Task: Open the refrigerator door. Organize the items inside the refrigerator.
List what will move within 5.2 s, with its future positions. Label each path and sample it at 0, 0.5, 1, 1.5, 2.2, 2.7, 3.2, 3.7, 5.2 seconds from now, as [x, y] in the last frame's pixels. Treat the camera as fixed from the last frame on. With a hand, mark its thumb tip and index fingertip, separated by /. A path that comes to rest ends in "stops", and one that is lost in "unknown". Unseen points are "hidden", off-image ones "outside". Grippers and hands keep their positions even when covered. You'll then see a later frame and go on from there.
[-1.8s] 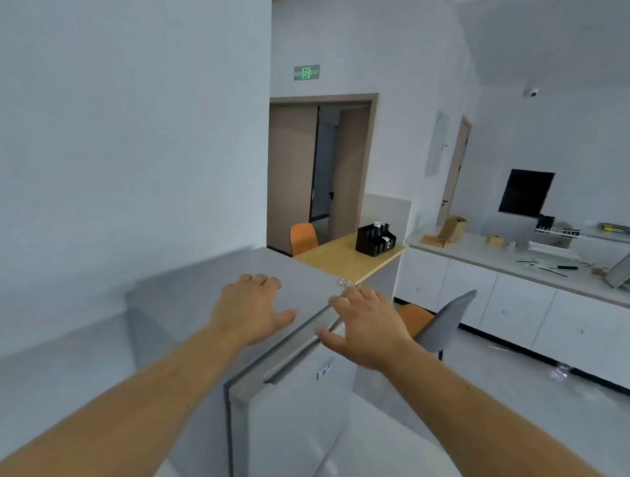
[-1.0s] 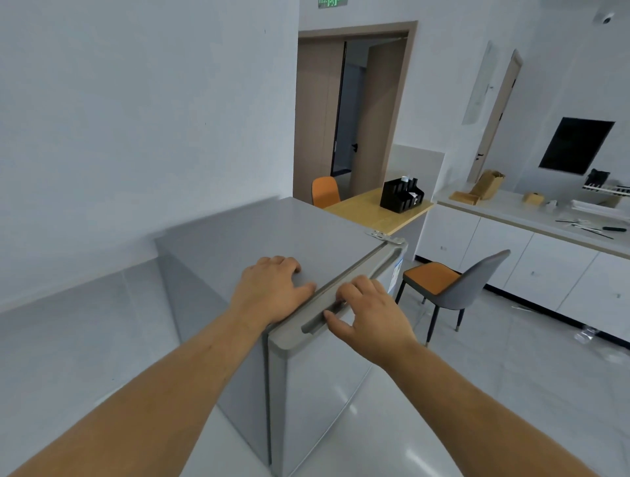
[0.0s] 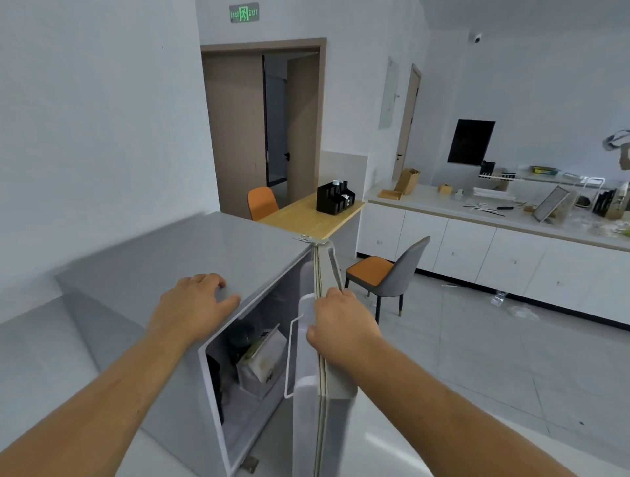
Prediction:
grey mini refrigerator door: [323, 374] [373, 361] [390, 344] [385, 328] stops
white and yellow milk carton: [262, 362] [262, 362] [262, 362] [262, 362] [262, 362] [271, 353] [264, 358] [273, 348] [267, 317]
left hand: [236, 292]/[221, 285] [235, 292]/[221, 287] [237, 293]/[223, 288] [245, 302]/[230, 291] [308, 382]/[284, 355] [284, 360]/[263, 347] [270, 361]/[250, 357] [282, 362]/[268, 360] [243, 341]/[238, 332]
right hand: [313, 317]/[319, 307] [412, 325]/[398, 315] [417, 329]/[408, 293] [400, 321]/[410, 282] [330, 367]/[328, 333] [282, 356]/[291, 343] [258, 341]/[266, 353] [273, 333]/[274, 337] [269, 326]/[261, 322]

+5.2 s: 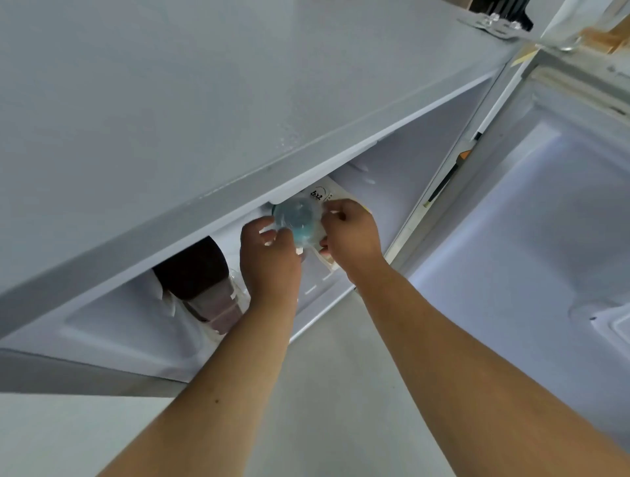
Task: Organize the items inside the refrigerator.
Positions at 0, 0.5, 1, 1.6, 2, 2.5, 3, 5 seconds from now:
clear plastic dome lid: [299, 220] [307, 285] [303, 281] [295, 281] [294, 281] [314, 260] [306, 272] hidden
dark brown lidded container: [195, 272] [195, 272] [195, 272] [195, 272] [195, 272] [195, 272] [195, 272] [251, 255]
left hand: [282, 235]/[276, 217] [298, 289]/[291, 281] [294, 298]/[276, 285] [295, 304]/[262, 283] [288, 291]/[264, 272] [303, 300]/[299, 281] [293, 301]/[283, 288] unknown
right hand: [334, 219]/[323, 208] [335, 277]/[326, 270] [327, 282]/[330, 269] [303, 284]/[292, 276] [306, 282]/[295, 275] [302, 261]/[323, 240] [298, 283]/[314, 243] [275, 248]/[282, 258]

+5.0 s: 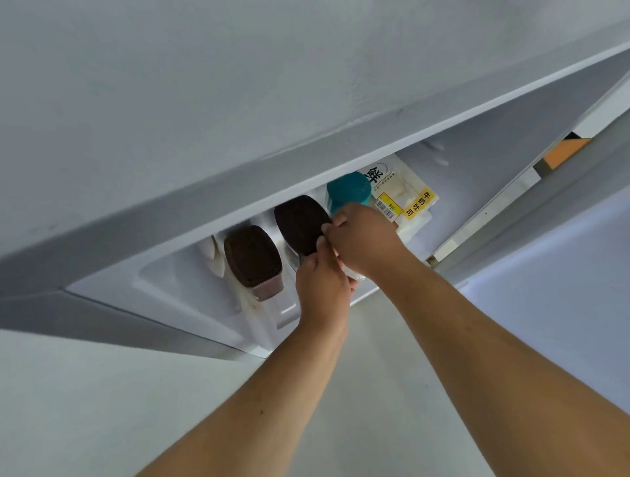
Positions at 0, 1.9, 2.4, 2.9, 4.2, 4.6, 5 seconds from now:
clear plastic dome lid: hidden [359, 249] [359, 249] hidden [424, 310] [452, 339] [471, 389]
clear plastic dome lid: hidden [356, 265] [356, 265] hidden [372, 240] [370, 246] [372, 287]
dark brown lidded container: [303, 226] [316, 234] stops
dark brown lidded container: [254, 261] [238, 254] [261, 243] [273, 252] stops
right hand: [327, 223]/[332, 234] [247, 274]/[233, 243] [265, 264]/[258, 240] [336, 241]/[330, 216] [418, 315]/[432, 277] [439, 344]/[454, 305] [458, 393]/[475, 348]

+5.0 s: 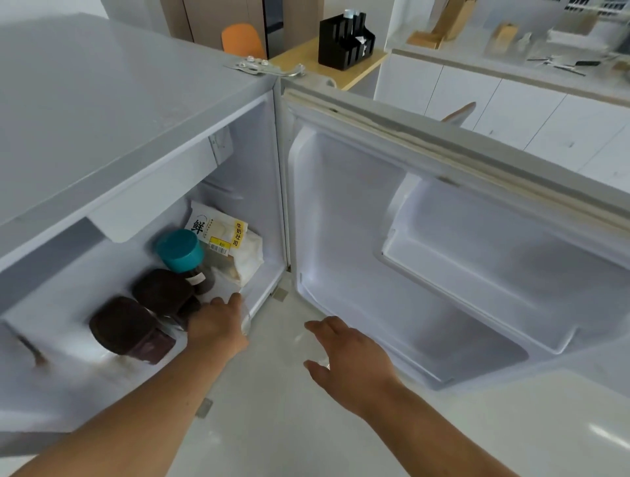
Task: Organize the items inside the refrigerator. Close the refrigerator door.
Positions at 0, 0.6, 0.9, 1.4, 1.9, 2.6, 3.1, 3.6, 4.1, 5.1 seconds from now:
clear plastic dome lid: [313, 349] [366, 402] [436, 475] outside outside outside outside outside outside outside
clear plastic dome lid: [236, 315] [308, 390] [345, 437] outside outside outside outside outside outside outside
left hand: [246, 334]/[235, 302] [311, 418]/[311, 353] [349, 473]/[341, 379] outside/[355, 395] outside/[136, 438] outside outside outside outside outside
right hand: [307, 358]/[308, 318] [360, 414]/[355, 356] outside/[411, 388] outside/[575, 448] outside/[314, 411] outside outside outside outside outside

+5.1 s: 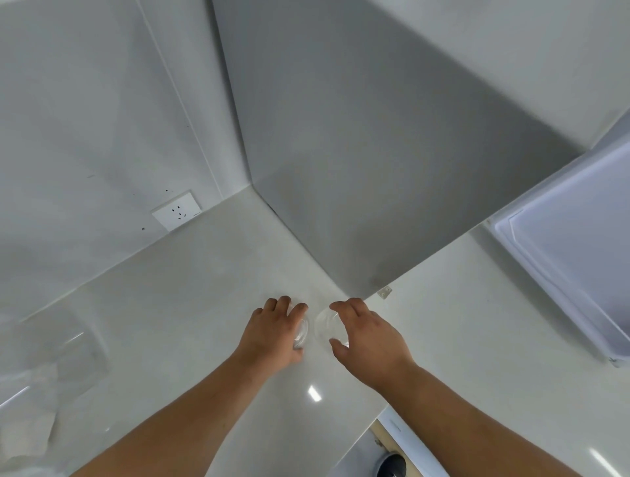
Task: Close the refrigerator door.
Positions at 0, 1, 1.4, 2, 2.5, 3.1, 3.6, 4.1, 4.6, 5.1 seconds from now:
grey mini refrigerator door: [581, 236] [581, 236] [581, 236] [581, 236] [581, 236] [606, 229] [597, 241] [541, 233] [475, 211] [451, 222]
left hand: [300, 353]/[300, 310] [301, 357]/[301, 309] [336, 346]/[323, 315] [577, 334]/[562, 302] outside outside outside outside outside outside
right hand: [333, 337]/[333, 304] [333, 340]/[335, 307] [377, 341]/[384, 307] [600, 333]/[583, 289] outside outside outside outside outside outside

